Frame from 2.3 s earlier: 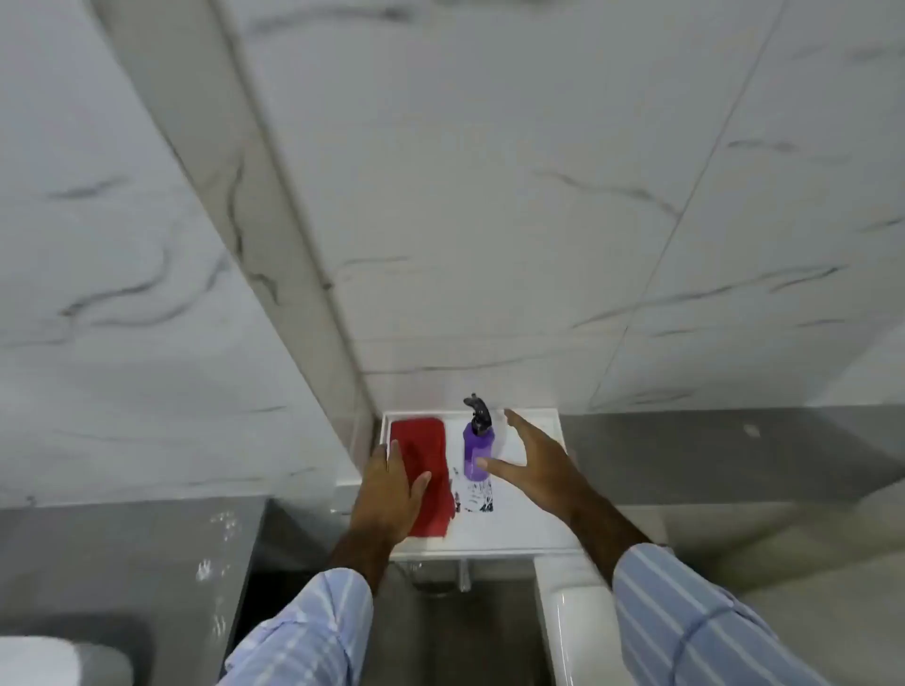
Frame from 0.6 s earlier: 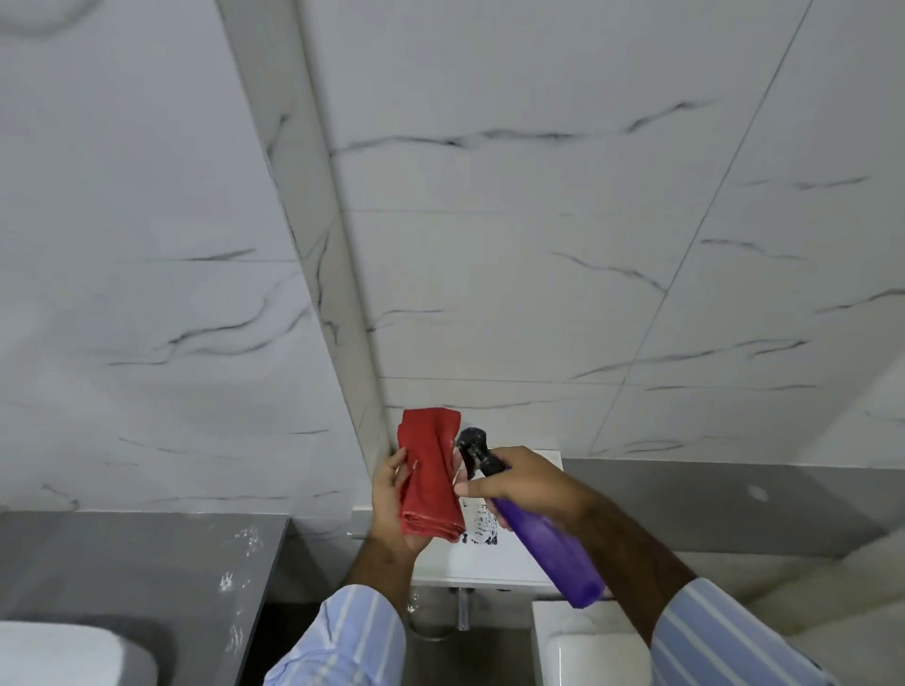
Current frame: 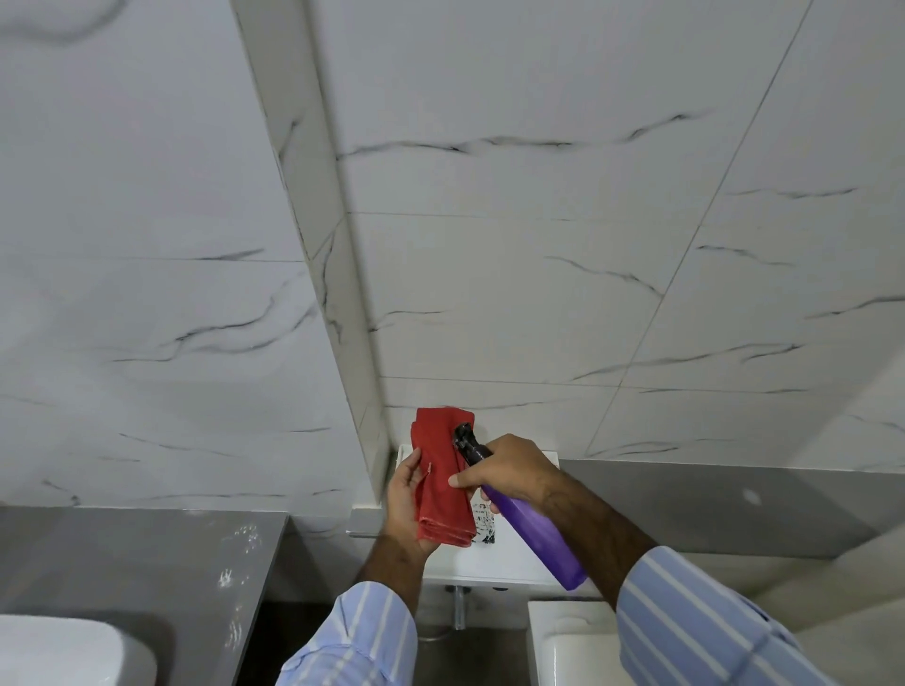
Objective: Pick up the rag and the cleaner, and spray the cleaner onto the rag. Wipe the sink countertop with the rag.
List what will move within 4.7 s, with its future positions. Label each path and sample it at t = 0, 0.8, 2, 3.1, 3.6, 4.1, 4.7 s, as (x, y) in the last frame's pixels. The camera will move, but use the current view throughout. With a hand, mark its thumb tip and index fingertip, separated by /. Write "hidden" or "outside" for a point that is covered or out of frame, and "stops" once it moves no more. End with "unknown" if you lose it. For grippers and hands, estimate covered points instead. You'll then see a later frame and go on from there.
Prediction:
red folded rag: (443, 477) (438, 479) (397, 537) (107, 512) (169, 541) (167, 553) (171, 601)
purple spray bottle: (526, 515) (518, 521) (475, 480) stops
left hand: (430, 451)/(457, 452) (424, 453)/(450, 453) (391, 504)/(418, 510) (98, 534)/(98, 527) (144, 584)/(159, 575) (113, 605)/(47, 609) (114, 603)/(51, 608)
right hand: (448, 485)/(466, 478) (443, 491)/(457, 485) (491, 458)/(514, 460) (146, 507)/(141, 492) (207, 515)/(209, 521) (165, 563)/(151, 536) (170, 620)/(170, 582)

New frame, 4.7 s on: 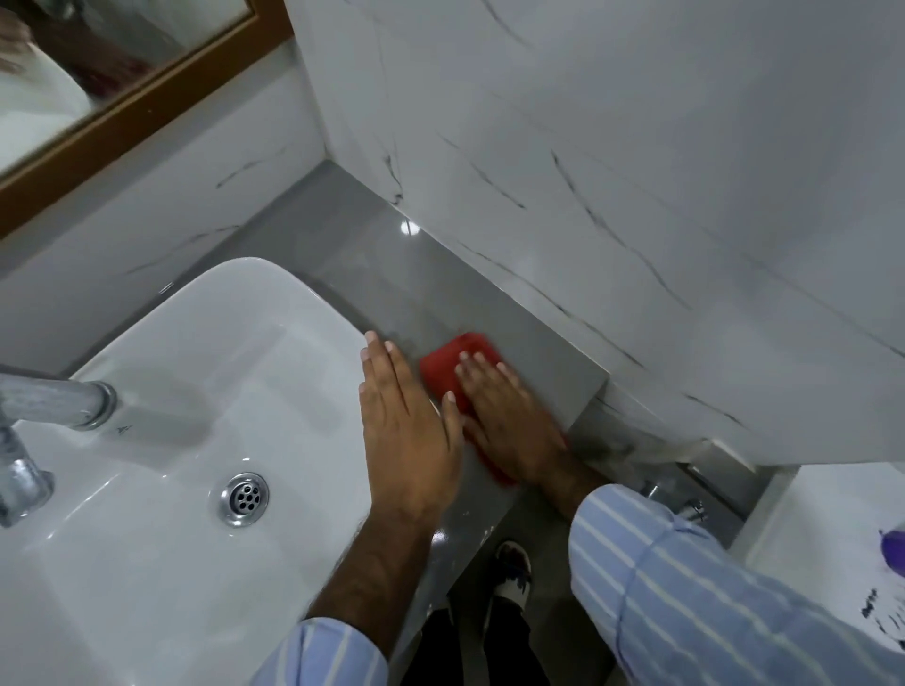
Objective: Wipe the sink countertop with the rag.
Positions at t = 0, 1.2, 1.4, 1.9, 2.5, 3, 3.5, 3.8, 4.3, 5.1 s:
red folded rag: (462, 389) (457, 504) (418, 557) (352, 633) outside outside outside outside outside outside
left hand: (448, 387)/(386, 343) (269, 637)/(238, 573) (267, 644)/(239, 572) outside outside outside outside unknown
right hand: (459, 411)/(464, 365) (452, 519)/(452, 459) (404, 579)/(412, 512) (350, 656)/(356, 589) outside outside outside outside outside outside

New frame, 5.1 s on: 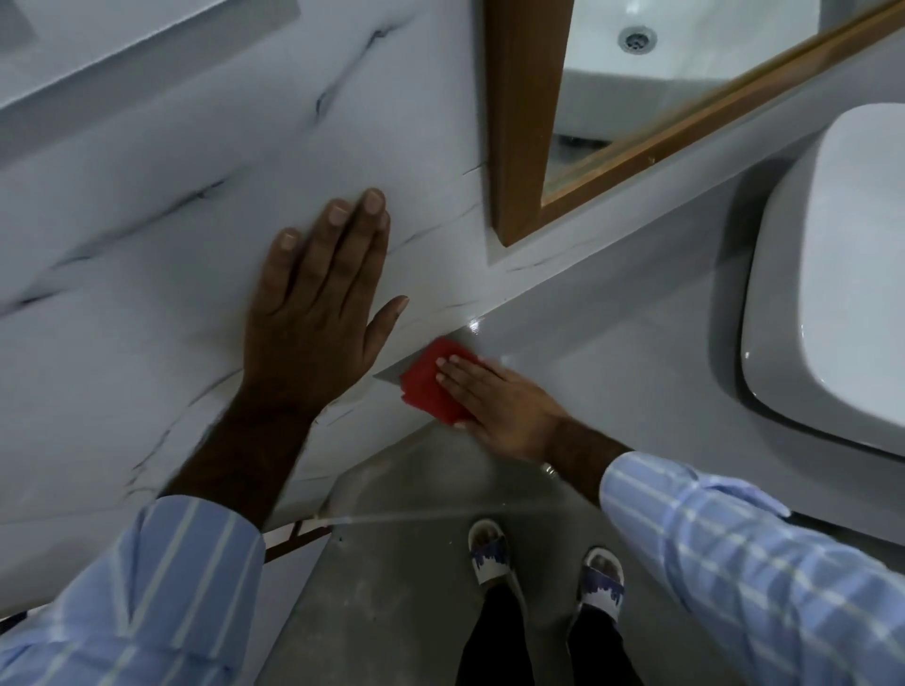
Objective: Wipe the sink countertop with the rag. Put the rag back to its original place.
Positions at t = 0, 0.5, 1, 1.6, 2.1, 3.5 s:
red folded rag: (438, 382) (451, 377) (627, 420) (631, 424) (774, 506) outside
left hand: (392, 287)/(363, 208) (386, 290)/(354, 210) (407, 294)/(366, 209) (651, 390)/(648, 347) (733, 455)/(731, 437) outside
right hand: (458, 420)/(446, 370) (458, 407)/(464, 357) (634, 424)/(658, 379) (629, 480)/(676, 489) (841, 531)/(858, 525) outside

